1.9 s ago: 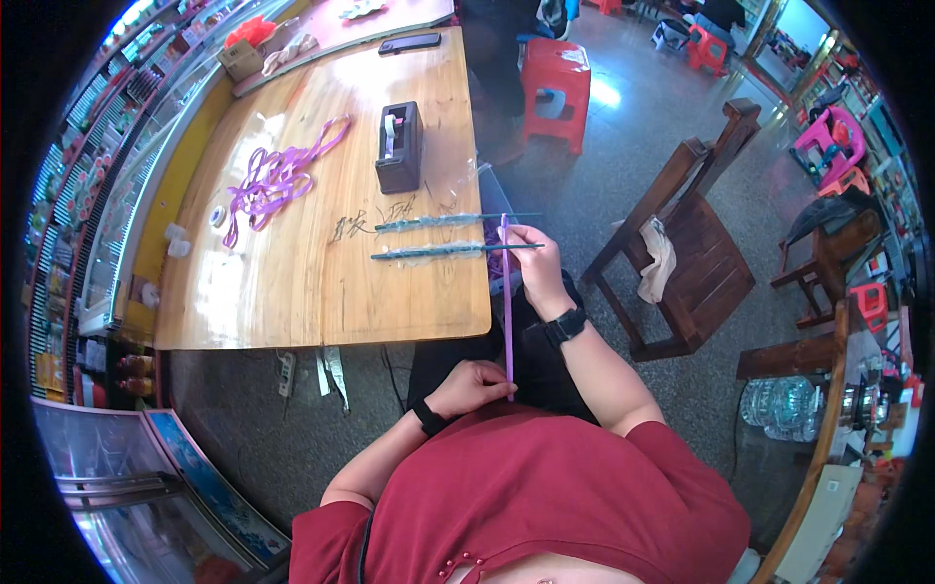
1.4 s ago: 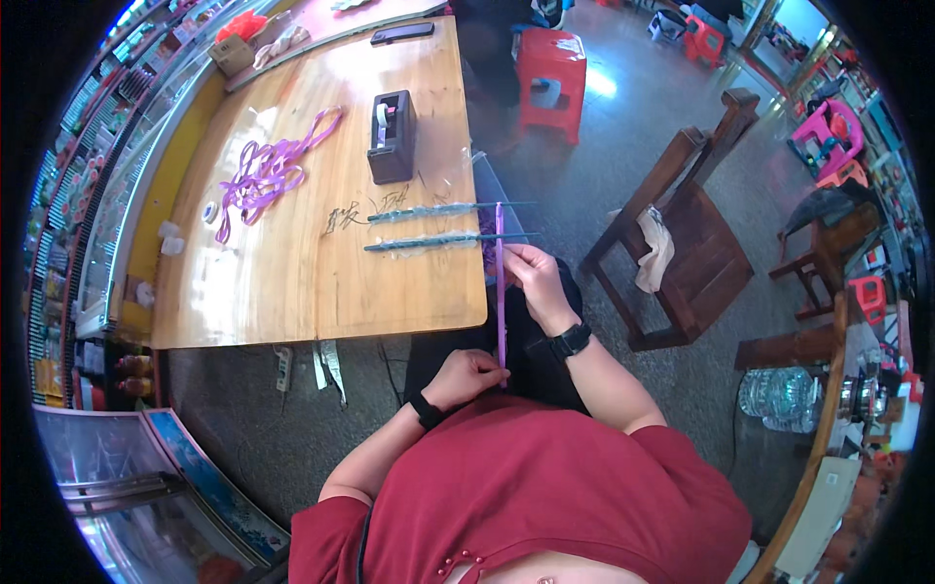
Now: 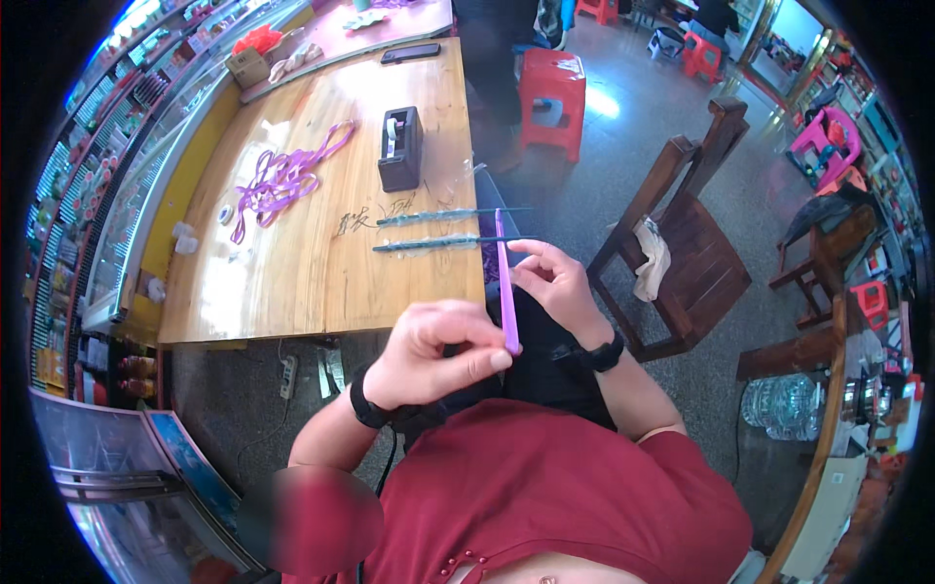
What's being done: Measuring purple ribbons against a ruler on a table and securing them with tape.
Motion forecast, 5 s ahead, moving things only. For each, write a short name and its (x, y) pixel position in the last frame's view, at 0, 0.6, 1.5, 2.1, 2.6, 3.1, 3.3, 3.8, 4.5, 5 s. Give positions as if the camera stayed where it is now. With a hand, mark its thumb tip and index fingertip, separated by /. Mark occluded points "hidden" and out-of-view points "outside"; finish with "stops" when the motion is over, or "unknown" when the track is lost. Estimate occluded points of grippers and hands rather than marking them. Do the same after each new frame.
purple ribbon loop: (507, 292) (491, 164) (502, 237) (501, 238) (503, 262) (506, 271) (506, 270) (504, 212) (503, 225) (503, 227)
left hand: (505, 363)/(505, 359) (477, 155)/(474, 138) (494, 216)/(495, 213) stops
right hand: (514, 264)/(509, 255) (490, 172)/(495, 166) (506, 261)/(501, 271) (492, 255)/(494, 248) (502, 318)/(498, 315) (506, 340)/(496, 331) (507, 335)/(496, 324) (507, 184)/(501, 172) (495, 186)/(488, 182) (494, 195)/(489, 191)

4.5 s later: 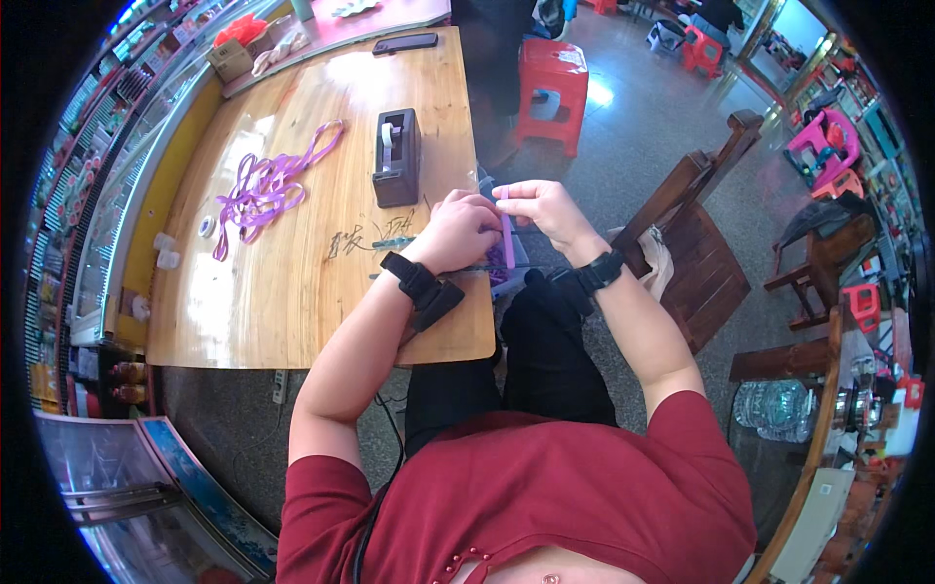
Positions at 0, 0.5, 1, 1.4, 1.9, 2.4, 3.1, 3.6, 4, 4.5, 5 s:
right hand: (501, 202)/(492, 196) (499, 210)/(493, 205) (516, 223)/(504, 230) (516, 271)/(506, 259) (509, 272)/(504, 267) (504, 276)/(502, 279) (516, 274)/(500, 275) (515, 269)/(498, 275) (514, 269)/(496, 277) (509, 275)/(506, 279) (509, 275)/(508, 281)

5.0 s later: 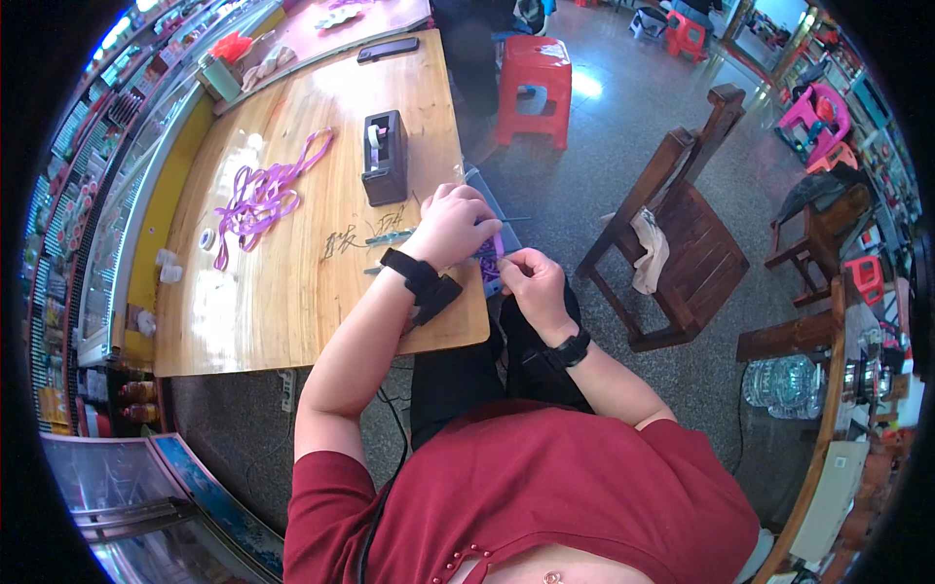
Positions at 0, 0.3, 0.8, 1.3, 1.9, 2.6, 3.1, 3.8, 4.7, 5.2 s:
piece of clear tape: hidden hidden hidden hidden (379, 148) (379, 142) (390, 184) (389, 185) (405, 191) (499, 229)
left hand: (495, 227)/(489, 222) (494, 248)/(492, 264) (496, 249)/(498, 264) (501, 251)/(502, 266) (499, 255)/(501, 278) (507, 253)/(501, 286) (502, 268)/(500, 284) (506, 262)/(498, 286) (506, 262)/(502, 281) (505, 261)/(507, 269)
right hand: (502, 262)/(502, 269) (501, 263)/(501, 268) (505, 263)/(505, 268) (512, 240)/(510, 255) (385, 152)/(393, 160) (380, 146)/(387, 153) (394, 194)/(399, 201) (396, 198)/(402, 196) (412, 189)/(422, 200) (502, 233)/(511, 234)

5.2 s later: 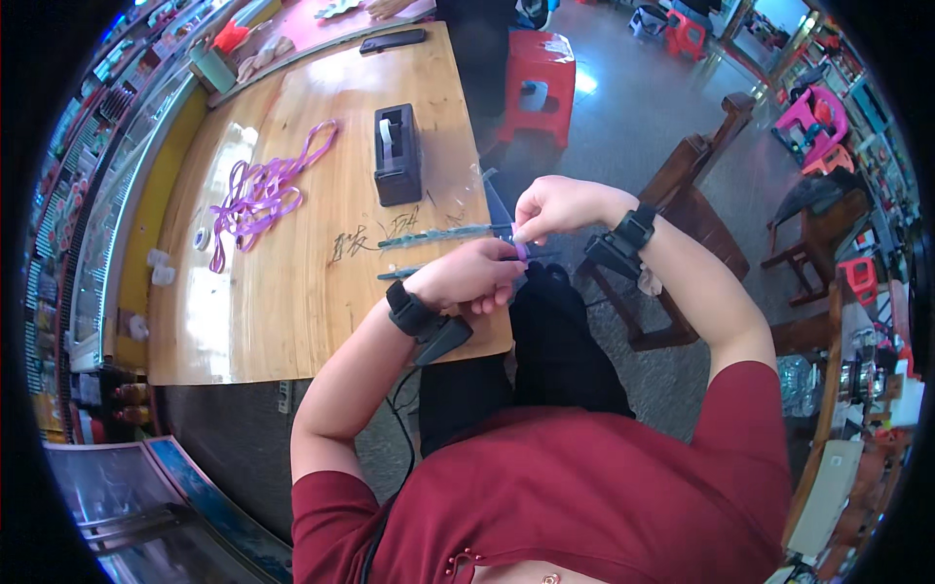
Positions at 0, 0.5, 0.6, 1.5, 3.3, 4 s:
right hand: (519, 237)/(527, 237) (522, 237)/(528, 234) (521, 236)/(527, 234) (523, 233)/(526, 225) (524, 239)/(517, 236) (516, 243)/(502, 236)

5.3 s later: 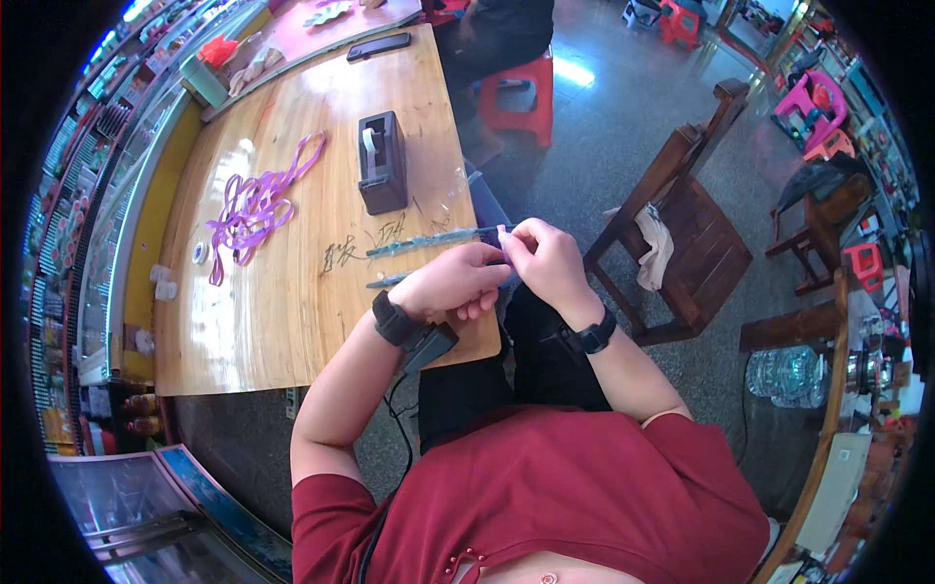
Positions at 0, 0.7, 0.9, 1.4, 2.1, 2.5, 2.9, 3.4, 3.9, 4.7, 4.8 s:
purple ribbon loop: (504, 239) (504, 246) (505, 247) (505, 244) (574, 240) (540, 277) (547, 272) (548, 273) (540, 268) hidden hidden
tangled bunch of purple ribbons: (251, 213) (251, 213) (251, 213) (251, 213) (251, 213) (251, 213) (251, 213) (251, 213) (251, 213) (260, 204) (267, 198)
left hand: (510, 270)/(509, 279) (509, 271)/(510, 277) (508, 271)/(509, 277) (507, 267)/(511, 273) (502, 259)/(510, 251) (517, 266)/(521, 258) (529, 261)/(531, 262) (525, 263)/(530, 267) (447, 268)/(452, 267) (273, 201)/(234, 205) (284, 211)/(263, 206)
right hand: (501, 237)/(517, 242) (511, 244)/(497, 251) (515, 238)/(499, 243) (508, 237)/(505, 252) (569, 245)/(559, 248) (535, 290)/(535, 293) (562, 277)/(557, 256) (554, 280)/(555, 266) (551, 264)/(548, 255) (554, 301)/(551, 283) (554, 295)/(552, 283)

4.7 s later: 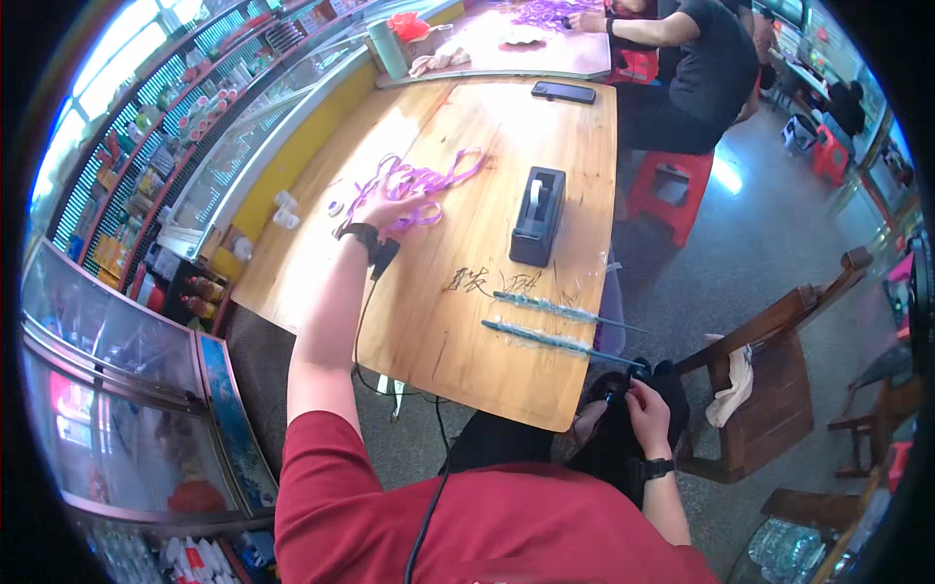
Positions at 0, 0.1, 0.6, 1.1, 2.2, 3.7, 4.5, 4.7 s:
tangled bunch of purple ribbons: (409, 190) (418, 188) (456, 265) (458, 254) (461, 258) (447, 290) stops
purple ribbon loop: hidden hidden hidden hidden hidden (575, 354) (664, 429) (650, 415)
left hand: (424, 196)/(385, 178) (431, 209)/(412, 193) (441, 269)/(436, 240) (445, 229)/(433, 229) (461, 215)/(452, 214) (587, 333)/(602, 316) (440, 252)/(434, 235) (567, 342)/(571, 328)
right hand: (628, 399)/(633, 382) (631, 394)/(634, 382) (624, 393)/(624, 387) (639, 420)/(640, 408) (633, 432)/(633, 420) (554, 371)/(559, 343) (692, 387)/(668, 391) (670, 372)/(647, 374)

